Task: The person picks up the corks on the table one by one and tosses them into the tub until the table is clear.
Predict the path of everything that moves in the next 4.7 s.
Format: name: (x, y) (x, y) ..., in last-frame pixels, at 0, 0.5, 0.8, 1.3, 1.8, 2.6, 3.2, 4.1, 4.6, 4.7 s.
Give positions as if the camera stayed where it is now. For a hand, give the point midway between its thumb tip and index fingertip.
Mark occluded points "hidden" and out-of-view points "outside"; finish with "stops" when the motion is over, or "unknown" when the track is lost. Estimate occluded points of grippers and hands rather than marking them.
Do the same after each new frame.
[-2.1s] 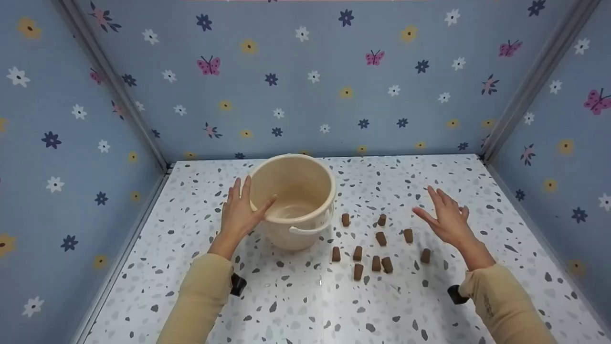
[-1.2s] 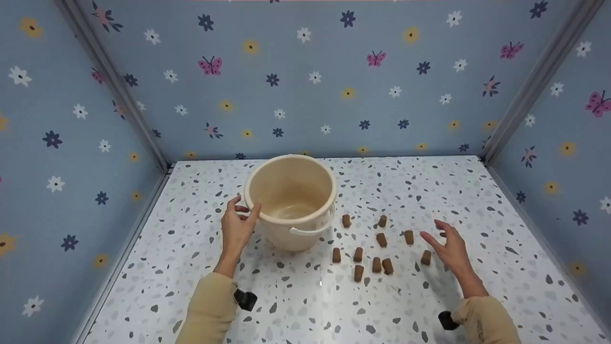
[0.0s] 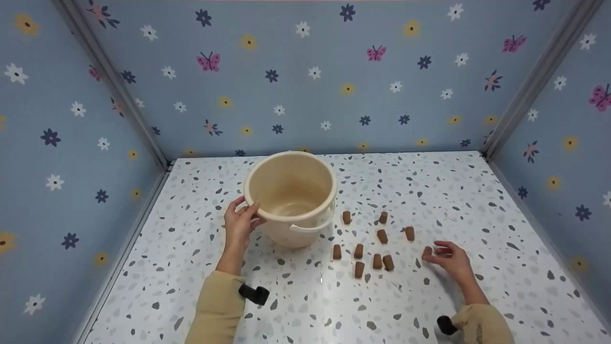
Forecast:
brown cork: (427, 253) (427, 253) (426, 252) (420, 248) (406, 237) (378, 214) (356, 194) (324, 164) (311, 175) (309, 207)
right hand: (422, 244) (419, 249) (419, 249) (412, 242) (399, 231) (372, 210) (351, 191) (318, 162) (305, 160) (305, 158)

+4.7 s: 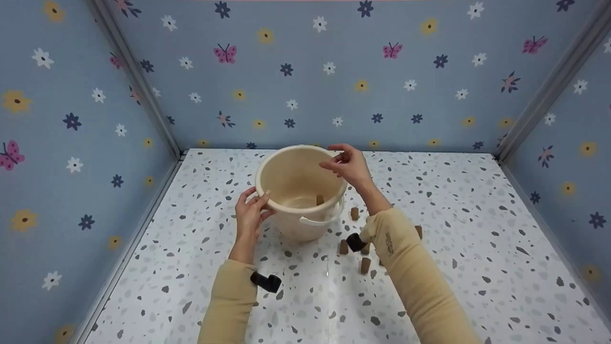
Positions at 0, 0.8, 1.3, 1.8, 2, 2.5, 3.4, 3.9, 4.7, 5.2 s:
brown cork: (418, 232) (418, 232) (418, 232) (418, 232) (418, 232) (418, 232) (418, 231) (418, 232) (417, 230) (410, 223)
right hand: (318, 152) (341, 162) (364, 174) (383, 196) (390, 202) (404, 212) (410, 225) (409, 227) (409, 224) (401, 219)

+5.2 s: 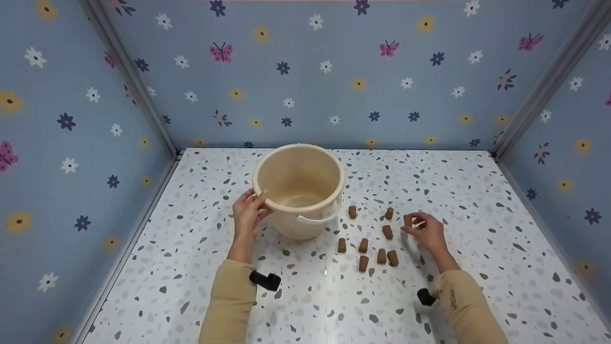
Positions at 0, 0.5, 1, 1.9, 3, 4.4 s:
brown cork: (408, 221) (391, 210) (369, 196) (329, 176) hidden hidden
right hand: (398, 217) (382, 206) (358, 193) (321, 173) (322, 168) (372, 221)

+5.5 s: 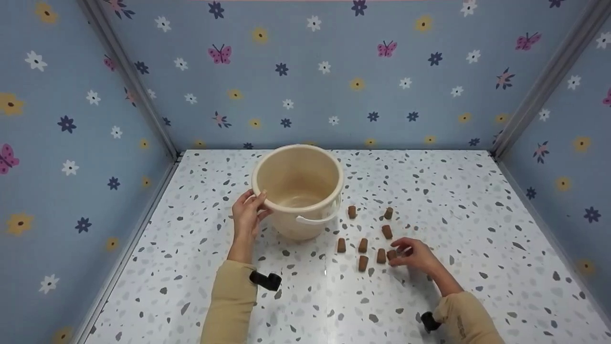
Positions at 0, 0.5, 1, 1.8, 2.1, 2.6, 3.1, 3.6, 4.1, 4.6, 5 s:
brown cork: (392, 256) (393, 257) (392, 256) (390, 243) (386, 233) (373, 212) (353, 193) (333, 173) (316, 171) hidden hidden
right hand: (383, 249) (384, 252) (384, 252) (382, 239) (379, 230) (364, 209) (346, 190) (326, 172) (309, 168) (313, 165) (325, 161)

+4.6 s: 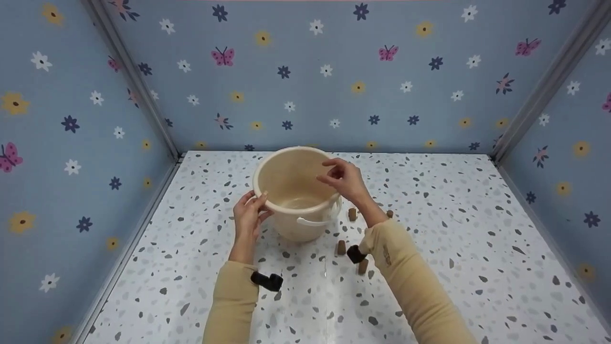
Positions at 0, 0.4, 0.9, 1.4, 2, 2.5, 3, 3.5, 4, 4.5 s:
brown cork: (390, 214) (390, 214) (390, 214) (390, 214) (390, 214) (390, 214) (389, 215) (389, 217) (390, 214) (388, 202)
right hand: (314, 166) (326, 163) (350, 168) (370, 183) (381, 197) (383, 204) (383, 208) (381, 211) (382, 209) (379, 198)

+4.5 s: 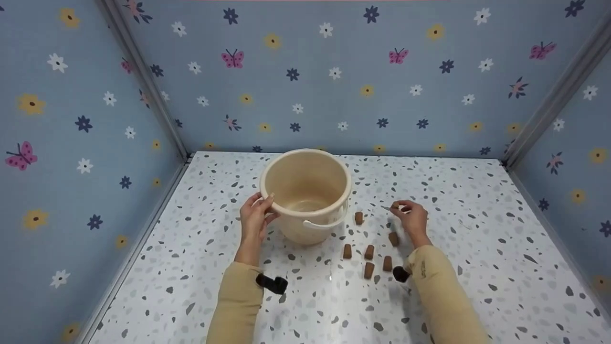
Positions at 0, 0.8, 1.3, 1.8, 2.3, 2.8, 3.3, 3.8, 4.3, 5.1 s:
brown cork: (395, 206) (377, 178) (354, 173) (333, 176) hidden hidden hidden hidden hidden hidden
right hand: (387, 202) (368, 175) (347, 168) (325, 172) (320, 173) (331, 182) (348, 199) (365, 220) (374, 238) (378, 256)

